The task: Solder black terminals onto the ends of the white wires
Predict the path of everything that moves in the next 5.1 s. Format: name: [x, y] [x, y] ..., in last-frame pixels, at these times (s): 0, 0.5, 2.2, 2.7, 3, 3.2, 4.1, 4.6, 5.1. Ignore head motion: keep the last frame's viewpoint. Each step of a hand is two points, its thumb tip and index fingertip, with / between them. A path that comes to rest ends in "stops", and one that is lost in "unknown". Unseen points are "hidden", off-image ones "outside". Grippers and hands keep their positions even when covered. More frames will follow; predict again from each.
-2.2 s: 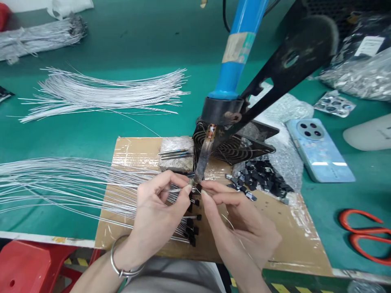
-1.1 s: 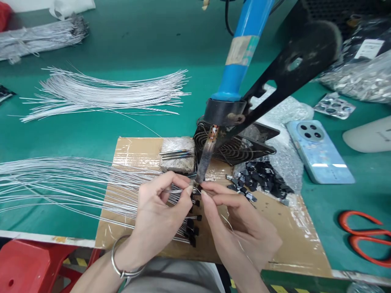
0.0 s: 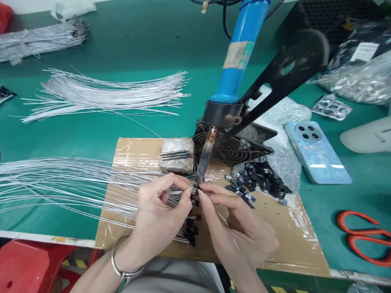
thin silver solder wire: [230, 232] [236, 232] hidden hidden hidden hidden hidden [235, 259] [252, 251]
pair of white wires: hidden hidden hidden [110, 114] [74, 121] [57, 166] [94, 244] [99, 247] [112, 201]
left hand: [189, 190]/[193, 198] [189, 191]/[192, 197] [138, 119]/[144, 119] [136, 113]/[136, 104] [98, 115]/[103, 123] [99, 165]/[102, 169] [133, 228]/[138, 233] [151, 241]/[141, 259] [36, 142]/[28, 168]
right hand: [202, 201]/[204, 203] [210, 196]/[213, 200] [276, 196]/[258, 207] unknown

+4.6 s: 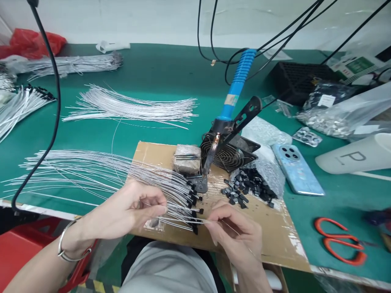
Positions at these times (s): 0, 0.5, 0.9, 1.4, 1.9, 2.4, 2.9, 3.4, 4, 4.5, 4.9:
thin silver solder wire: [231, 227] [244, 227] [233, 221] [221, 215] [236, 206] [231, 215] [231, 213] stops
pair of white wires: [131, 210] [141, 180] [141, 194] [179, 201] [179, 198] [180, 197] [181, 199] stops
left hand: [171, 208]/[161, 223] [91, 133]/[82, 150] [192, 218]/[205, 209] [197, 200]/[195, 209] [196, 197]/[193, 204] [197, 196]/[193, 204] [196, 197]/[193, 205] [197, 201]/[193, 210] [195, 198]/[192, 208] [195, 199]/[194, 208] [198, 196]/[194, 207]
right hand: [203, 218]/[210, 227] [221, 216]/[225, 227] [201, 210]/[202, 218] [206, 203]/[206, 212] [236, 198]/[217, 206] [205, 200]/[198, 196] [204, 200]/[200, 199] [206, 201]/[201, 206] [207, 199]/[200, 201] [208, 199]/[201, 201] [208, 200]/[203, 199]

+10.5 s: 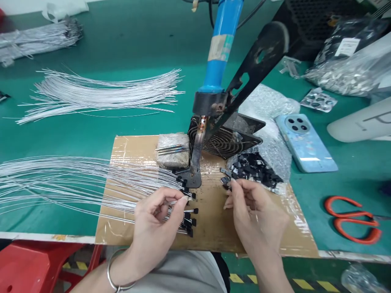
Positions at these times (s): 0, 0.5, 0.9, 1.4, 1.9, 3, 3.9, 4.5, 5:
thin silver solder wire: [255, 216] [251, 223] [238, 223] [239, 226] [235, 226] [227, 222] [234, 215] stops
pair of white wires: [169, 203] [170, 203] [172, 204] [172, 205] [173, 198] [172, 188] [170, 181] stops
small black terminal: [230, 185] [209, 198] [196, 203] [196, 204] [197, 195] [194, 183] [194, 178] stops
left hand: [181, 200]/[184, 203] [183, 199]/[185, 205] [187, 203]/[190, 212] [189, 203]/[191, 214] [189, 195]/[189, 203] [187, 184]/[189, 192] [186, 177]/[189, 183] stops
right hand: [231, 184]/[231, 185] [212, 196]/[208, 193] [200, 199]/[196, 201] [200, 200]/[194, 200] [228, 201]/[223, 214] [204, 194]/[211, 207] [205, 183]/[213, 199] stops

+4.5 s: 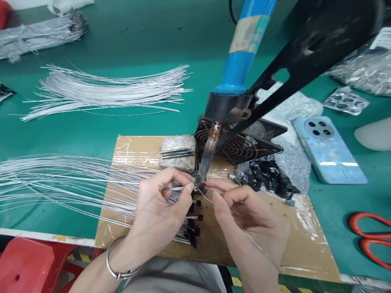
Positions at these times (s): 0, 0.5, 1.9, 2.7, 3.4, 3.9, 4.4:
thin silver solder wire: [247, 234] [246, 234] [239, 235] [238, 235] hidden hidden [236, 236]
right hand: [212, 195]/[221, 214] [211, 195]/[219, 214] [209, 197]/[217, 215] [208, 196]/[214, 210] unknown

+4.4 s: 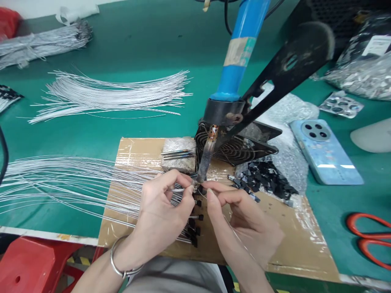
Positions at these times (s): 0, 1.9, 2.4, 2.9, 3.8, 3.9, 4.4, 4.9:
thin silver solder wire: [235, 233] hidden [232, 231] [243, 226] hidden hidden hidden hidden
pair of white wires: hidden hidden hidden hidden hidden hidden [108, 111] [90, 183]
left hand: [191, 188]/[193, 194] [190, 189]/[194, 198] [190, 189]/[194, 197] [188, 191]/[191, 198] [132, 117]/[141, 109] [140, 116]/[141, 109] [118, 102]/[123, 105] [113, 191]/[107, 197]

